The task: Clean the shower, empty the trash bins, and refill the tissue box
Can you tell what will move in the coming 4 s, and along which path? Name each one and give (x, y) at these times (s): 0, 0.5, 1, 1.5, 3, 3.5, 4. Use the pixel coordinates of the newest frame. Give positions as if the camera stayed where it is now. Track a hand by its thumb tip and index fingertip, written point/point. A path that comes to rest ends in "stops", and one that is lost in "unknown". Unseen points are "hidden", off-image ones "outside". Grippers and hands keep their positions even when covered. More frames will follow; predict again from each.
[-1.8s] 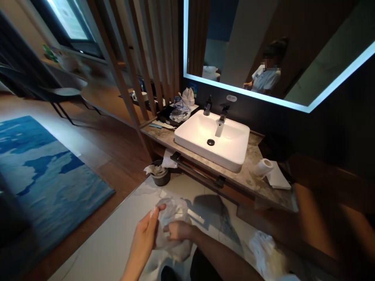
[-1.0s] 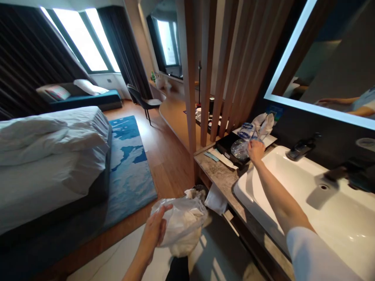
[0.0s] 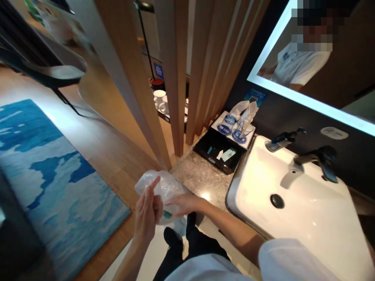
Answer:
clear plastic trash bag: (164, 195) (178, 203) (181, 200) (183, 206) (180, 199) (178, 210) (177, 219)
small teal and white sachet: (227, 155) (222, 155) (229, 160) (196, 170) hidden hidden hidden
left hand: (152, 186)/(158, 179) (166, 186)/(171, 183) (172, 187)/(175, 185) (171, 180)/(175, 175) (166, 187)/(164, 184) unknown
right hand: (172, 207)/(170, 202) (223, 154)/(219, 154) (226, 153)/(221, 149) (198, 176)/(200, 173) (240, 130)/(243, 120) (212, 169)/(210, 167) (227, 254)/(219, 245)

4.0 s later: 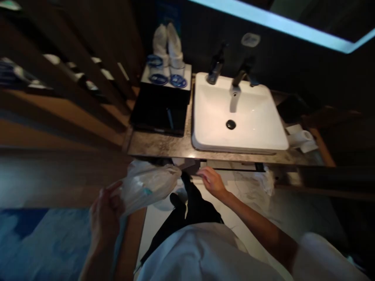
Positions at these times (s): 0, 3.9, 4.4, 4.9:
clear plastic trash bag: (146, 186) (132, 234) (154, 200) (153, 203)
left hand: (105, 193)/(119, 190) (130, 243)/(143, 238) (163, 185)/(162, 186) (162, 188)/(166, 188)
right hand: (202, 179)/(194, 178) (172, 175)/(173, 177) (158, 159)/(165, 161) (162, 168)/(168, 165)

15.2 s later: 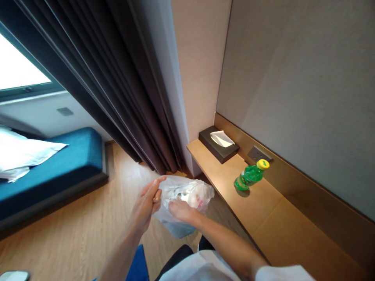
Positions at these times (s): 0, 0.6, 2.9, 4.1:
clear plastic trash bag: (185, 205) (170, 159) (165, 146) (163, 159)
dark tissue box: (219, 144) (216, 142) (196, 142) hidden
left hand: (163, 179)/(166, 179) (166, 149)/(165, 156) (165, 134)/(169, 138) (173, 149)/(174, 153)
right hand: (169, 196)/(174, 200) (207, 146)/(209, 140) (156, 151)/(152, 150) unknown

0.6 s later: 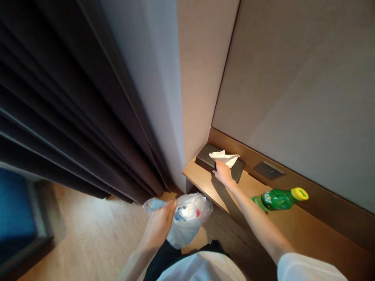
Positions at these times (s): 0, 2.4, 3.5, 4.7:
clear plastic trash bag: (186, 219) (164, 191) (164, 211) (185, 194)
dark tissue box: (220, 163) (212, 180) hidden (217, 168)
left hand: (176, 204)/(175, 215) (160, 173)/(164, 174) (173, 189)/(176, 195) (193, 171)/(196, 171)
right hand: (214, 172)/(214, 163) (156, 210)/(149, 210) unknown

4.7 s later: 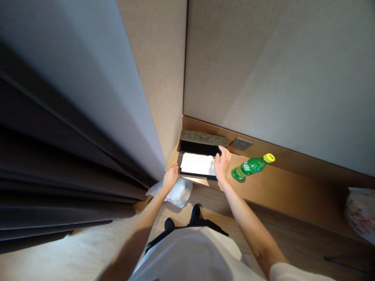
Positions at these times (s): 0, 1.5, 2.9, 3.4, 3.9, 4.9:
clear plastic trash bag: (178, 192) (189, 188) (174, 187) (176, 187) (183, 187) (188, 187)
white tissue sheet: (197, 163) (198, 161) (197, 159) (196, 160) (205, 160) (204, 160)
left hand: (178, 167)/(180, 165) (198, 164)/(196, 165) (190, 159)/(189, 158) (192, 164)/(188, 165) (203, 159)/(201, 162) (207, 157)/(202, 152)
right hand: (216, 152)/(217, 146) (204, 161)/(203, 163) (203, 157)/(204, 161) (200, 161)/(200, 159) (210, 157)/(209, 158) (209, 164)/(209, 165)

